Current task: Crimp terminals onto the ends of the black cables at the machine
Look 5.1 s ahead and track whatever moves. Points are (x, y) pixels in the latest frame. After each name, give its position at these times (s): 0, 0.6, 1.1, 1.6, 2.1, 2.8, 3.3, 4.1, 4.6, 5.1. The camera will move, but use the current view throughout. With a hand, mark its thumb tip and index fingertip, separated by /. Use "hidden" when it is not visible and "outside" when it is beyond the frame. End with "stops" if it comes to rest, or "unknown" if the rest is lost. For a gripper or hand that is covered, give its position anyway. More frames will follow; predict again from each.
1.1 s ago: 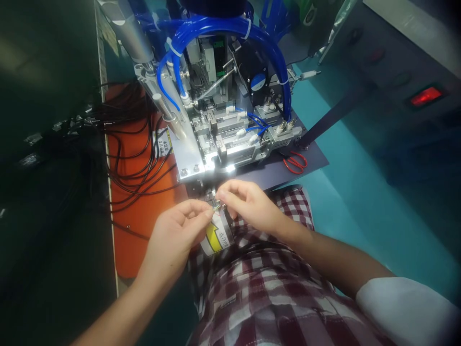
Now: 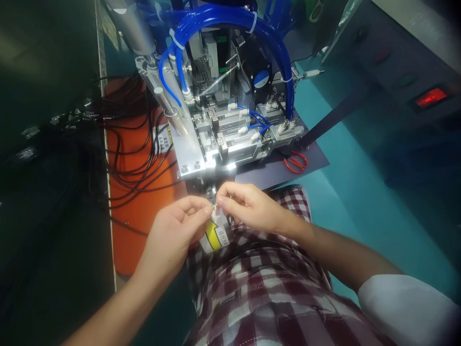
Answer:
black cable: (133, 229) (134, 232) (133, 231) (132, 230) (133, 226) (133, 227) (140, 227) (142, 225) stops
left hand: (214, 206)/(210, 216) (216, 208)/(213, 215) (217, 207)/(211, 216) (217, 207)/(211, 217) (216, 208)/(211, 217) (219, 210)/(215, 219) (206, 200)/(211, 198) (202, 200)/(211, 192) stops
right hand: (215, 202)/(222, 209) (216, 206)/(220, 211) (216, 207)/(221, 212) (210, 213)/(220, 211) (209, 211)/(220, 211) (216, 208)/(225, 216) (216, 188)/(223, 196) stops

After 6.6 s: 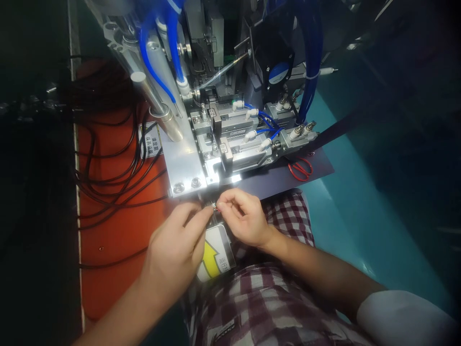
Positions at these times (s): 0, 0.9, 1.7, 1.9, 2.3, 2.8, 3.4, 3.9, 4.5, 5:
black cable: (118, 261) (117, 263) (115, 264) (115, 264) (113, 266) (112, 268) (111, 270) (110, 270) (111, 271) (107, 274)
left hand: (202, 220)/(213, 211) (197, 221)/(210, 211) (195, 222)/(210, 212) (196, 222)/(210, 211) (194, 222)/(210, 211) stops
right hand: (219, 204)/(221, 210) (217, 203)/(223, 209) (220, 204)/(224, 209) (223, 202)/(221, 206) (214, 202)/(216, 208) (215, 202)/(213, 204) (219, 201)/(220, 208) (222, 191)/(224, 209) (219, 202)/(223, 210) (217, 197)/(223, 211)

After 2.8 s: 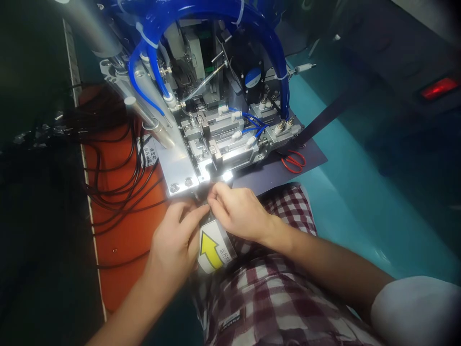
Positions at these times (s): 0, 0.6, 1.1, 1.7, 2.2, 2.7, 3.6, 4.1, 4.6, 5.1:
black cable: (125, 262) (124, 264) (123, 265) (124, 266) (121, 269) (168, 230) (154, 235) (153, 237) (155, 234) (150, 242)
left hand: (194, 219)/(209, 209) (195, 219)/(207, 208) (195, 220)/(207, 209) (192, 218)/(205, 208) (192, 220)/(203, 208) (163, 240)/(176, 231) (121, 252)/(146, 236) (126, 263)/(149, 232) (135, 252)/(148, 234) (145, 252)/(143, 238)
right hand: (212, 200)/(210, 202) (214, 198)/(217, 205) (217, 190)/(221, 205) (215, 199)/(220, 206) (212, 195)/(220, 207) (214, 197)/(221, 208) (213, 196)/(221, 207) (216, 195)/(222, 206) (262, 227)/(267, 228) (260, 238)/(266, 237)

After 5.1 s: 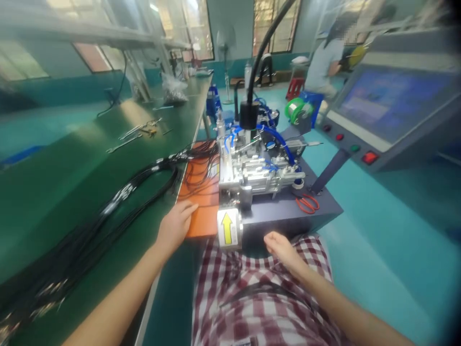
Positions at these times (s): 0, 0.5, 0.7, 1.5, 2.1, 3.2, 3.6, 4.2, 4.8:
black cable: (202, 206) (207, 188) (205, 188) (201, 196) stops
black cable: hidden hidden hidden (134, 214) (160, 198) (188, 207) (193, 196) (191, 202) (197, 190)
left hand: (196, 212)/(197, 206) (199, 194)/(200, 188) (202, 197)/(202, 189) (124, 220)/(128, 223) (159, 205)/(158, 193) (182, 200)/(187, 201) (211, 222)/(218, 213) (183, 174)/(180, 174) (232, 209)/(236, 210)
right hand: (261, 235)/(268, 244) (261, 239)/(267, 247) (266, 240)/(273, 252) (269, 231)/(278, 242) (267, 225)/(276, 238) (236, 242)/(228, 225) (230, 215)/(224, 220) (236, 214)/(226, 222) (237, 214)/(239, 202)

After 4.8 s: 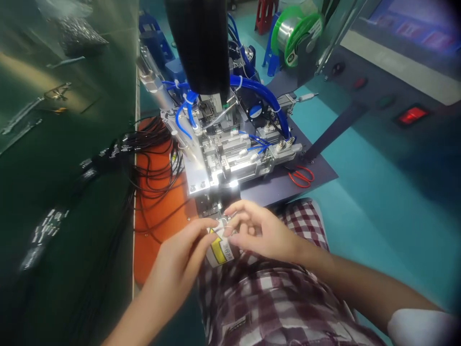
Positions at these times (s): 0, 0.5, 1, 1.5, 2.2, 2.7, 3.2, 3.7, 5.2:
black cable: (148, 229) (156, 221) (160, 213) (162, 217) (166, 222) (165, 222) (164, 222) (165, 221) (164, 213)
left hand: (216, 239)/(223, 232) (224, 222)/(222, 220) (216, 216)/(216, 212) (219, 219)/(215, 213) (217, 219)/(214, 223) (214, 217)/(210, 225) (217, 218)/(216, 224) (217, 219)/(217, 224) (220, 220)/(212, 210)
right hand: (227, 243)/(224, 220) (222, 216)/(227, 218) (221, 210)/(222, 213) (218, 213)/(222, 218) (224, 215)/(225, 220) (221, 216)/(223, 225) (225, 210)/(222, 214) (223, 214)/(223, 218) (226, 213)/(220, 214)

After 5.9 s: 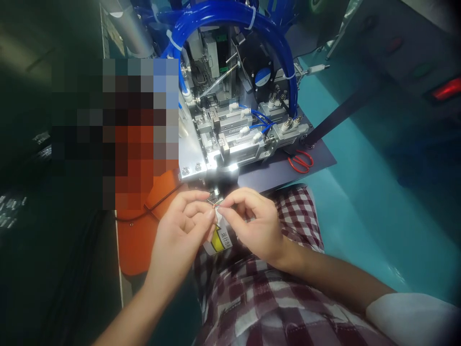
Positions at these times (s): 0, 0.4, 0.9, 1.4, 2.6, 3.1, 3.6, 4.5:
left hand: (217, 209)/(207, 198) (220, 213)/(218, 219) (215, 211)/(210, 217) (218, 214)/(211, 220) (215, 209)/(213, 215) (219, 212)/(214, 227) (229, 225)/(219, 230) (216, 207)/(210, 215)
right hand: (222, 207)/(223, 212) (226, 207)/(224, 214) (214, 211)/(223, 214) (226, 207)/(223, 213) (214, 211)/(223, 207) (217, 212)/(225, 214) (219, 219)/(228, 221) (211, 221)/(217, 221)

